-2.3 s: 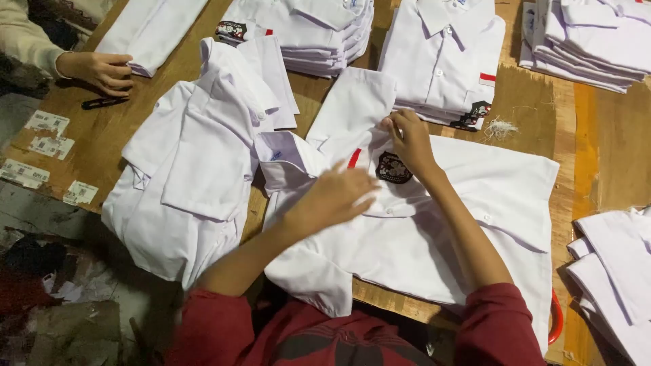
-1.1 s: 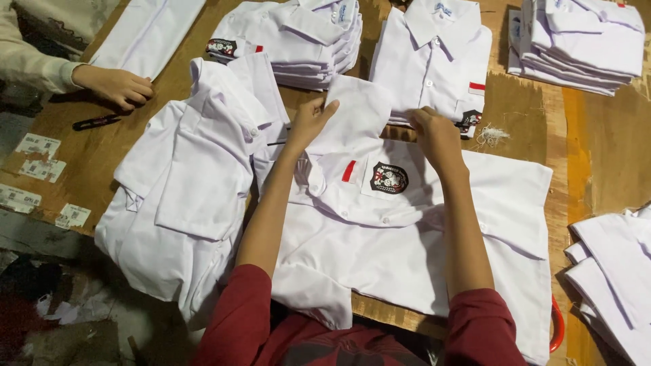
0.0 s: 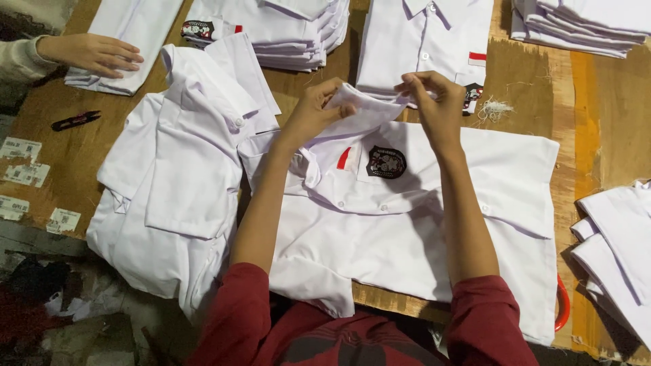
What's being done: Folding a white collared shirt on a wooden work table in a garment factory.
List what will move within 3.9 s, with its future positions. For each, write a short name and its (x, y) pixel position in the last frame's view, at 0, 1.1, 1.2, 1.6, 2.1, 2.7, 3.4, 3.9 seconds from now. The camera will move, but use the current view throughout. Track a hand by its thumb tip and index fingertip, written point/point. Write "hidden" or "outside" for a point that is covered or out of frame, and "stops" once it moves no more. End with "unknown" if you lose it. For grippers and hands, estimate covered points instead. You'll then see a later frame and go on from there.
left hand: (363, 111)/(356, 99) (358, 140)/(362, 125) (363, 139)/(365, 127) (348, 137)/(337, 138) (344, 142)/(344, 145) (337, 108)/(342, 100) (323, 130)/(327, 127) (322, 177)/(322, 171)
right hand: (402, 76)/(399, 81) (353, 136)/(350, 130) (362, 128)/(359, 123) (432, 85)/(422, 81) (385, 147)/(371, 114) (401, 115)/(399, 109) (409, 101)/(402, 86) (350, 143)/(352, 142)

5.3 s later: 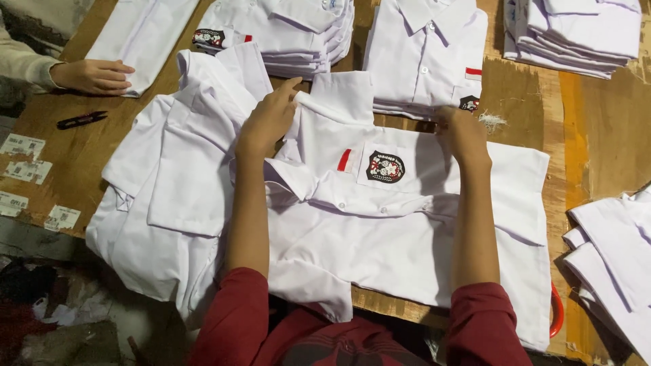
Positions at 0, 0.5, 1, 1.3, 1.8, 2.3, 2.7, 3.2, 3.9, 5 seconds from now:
white collared shirt with chest badge: (402, 213) (388, 216) (388, 213) (392, 208) (386, 225) (409, 213) (418, 235) (411, 231) (392, 237) (389, 237)
left hand: (292, 102)/(297, 83) (263, 165)/(259, 177) (274, 193)/(244, 182) (279, 211)/(245, 185) (258, 128)/(276, 106) (361, 108)/(373, 93) (400, 249)/(422, 246) (364, 287)/(389, 294) (375, 299)/(374, 290) (367, 127)/(366, 133)
right hand: (438, 128)/(433, 120) (284, 162)/(283, 149) (295, 152)/(290, 151) (311, 155)/(312, 149) (385, 165)/(399, 166) (486, 129)/(508, 126) (556, 157)/(553, 137) (472, 204)/(474, 184) (541, 139)/(548, 138) (436, 173)/(443, 190)

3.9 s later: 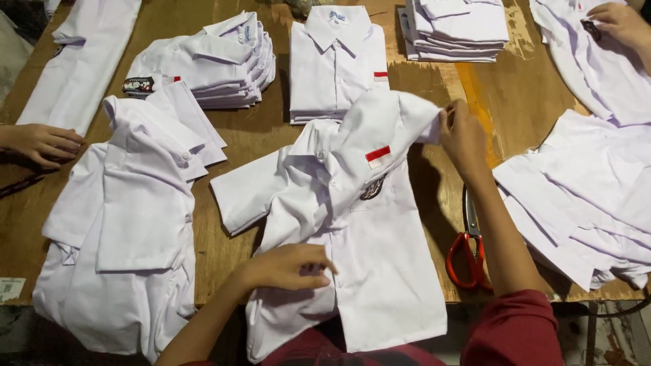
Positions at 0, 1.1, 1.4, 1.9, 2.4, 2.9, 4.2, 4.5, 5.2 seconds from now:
left hand: (328, 283)/(328, 277) (298, 135)/(301, 142) (297, 173)/(299, 171) (311, 200)/(304, 197) (292, 129)/(302, 111) (332, 125)/(329, 122) (312, 99)/(318, 113) (314, 99)/(320, 116) (330, 117)/(331, 110)
right hand: (442, 117)/(447, 115) (368, 164)/(380, 179) (374, 172)/(382, 173) (371, 171)/(378, 174) (372, 132)/(380, 128) (375, 122)/(371, 119) (359, 139)/(359, 149) (368, 115)/(362, 122) (356, 122)/(352, 106)

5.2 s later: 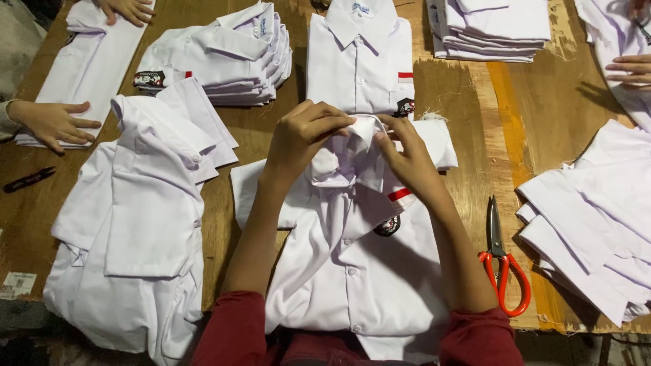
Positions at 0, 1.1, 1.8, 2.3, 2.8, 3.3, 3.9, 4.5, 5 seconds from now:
left hand: (350, 130)/(351, 123) (342, 120)/(342, 120) (352, 143)/(343, 143) (344, 139)/(327, 150) (354, 151)/(348, 153) (346, 148)/(344, 120) (326, 137)/(312, 131) (325, 153)/(324, 158) (342, 142)/(342, 139)
right hand: (378, 134)/(375, 115) (376, 152)/(361, 134) (377, 140)/(381, 122) (354, 184)/(370, 178) (362, 155)/(376, 110) (397, 130)/(393, 117) (394, 133)/(414, 141) (417, 169)/(416, 161) (379, 141)/(379, 136)

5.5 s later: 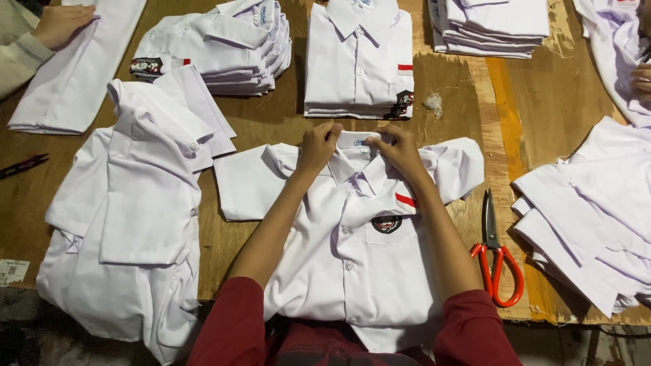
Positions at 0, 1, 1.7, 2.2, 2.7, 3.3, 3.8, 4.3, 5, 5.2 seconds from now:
left hand: (340, 127)/(337, 137) (330, 121)/(332, 131) (336, 128)/(344, 123) (335, 128)/(341, 117) (343, 142)/(346, 113) (338, 126)/(333, 133) (338, 124)/(334, 126) (333, 117)/(327, 146) (335, 121)/(334, 119) (323, 114)/(330, 120)
right hand: (366, 140)/(371, 131) (348, 135)/(343, 134) (352, 130)/(348, 126) (337, 136)/(344, 141) (343, 130)/(339, 129) (387, 141)/(391, 148) (385, 124)/(383, 126) (374, 131)/(375, 136) (384, 123)/(382, 135) (394, 117)/(381, 139)

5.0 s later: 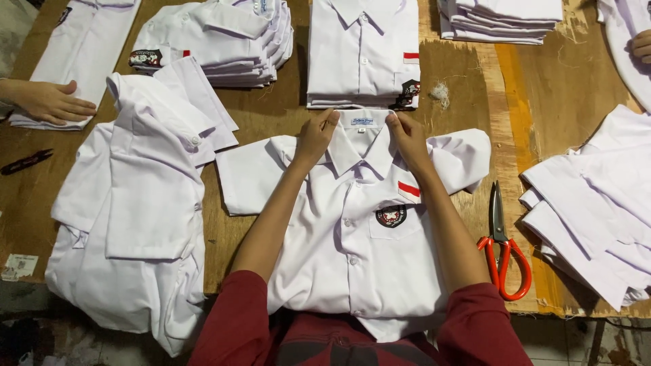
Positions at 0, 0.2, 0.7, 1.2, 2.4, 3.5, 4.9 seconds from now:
white collared shirt with chest badge: (351, 231) (351, 231) (349, 232) (350, 233) (337, 227) (329, 233) (330, 231)
left hand: (339, 112)/(338, 110) (327, 105)/(335, 111) (336, 115)/(333, 136) (344, 114)/(336, 109) (289, 102)/(279, 99) (379, 168)/(384, 134) (395, 158)/(404, 136)
right hand: (390, 114)/(388, 126) (400, 107)/(387, 130) (386, 110)/(385, 132) (386, 112)/(396, 131) (506, 127)/(521, 107) (382, 174)/(382, 146) (470, 187)/(503, 135)

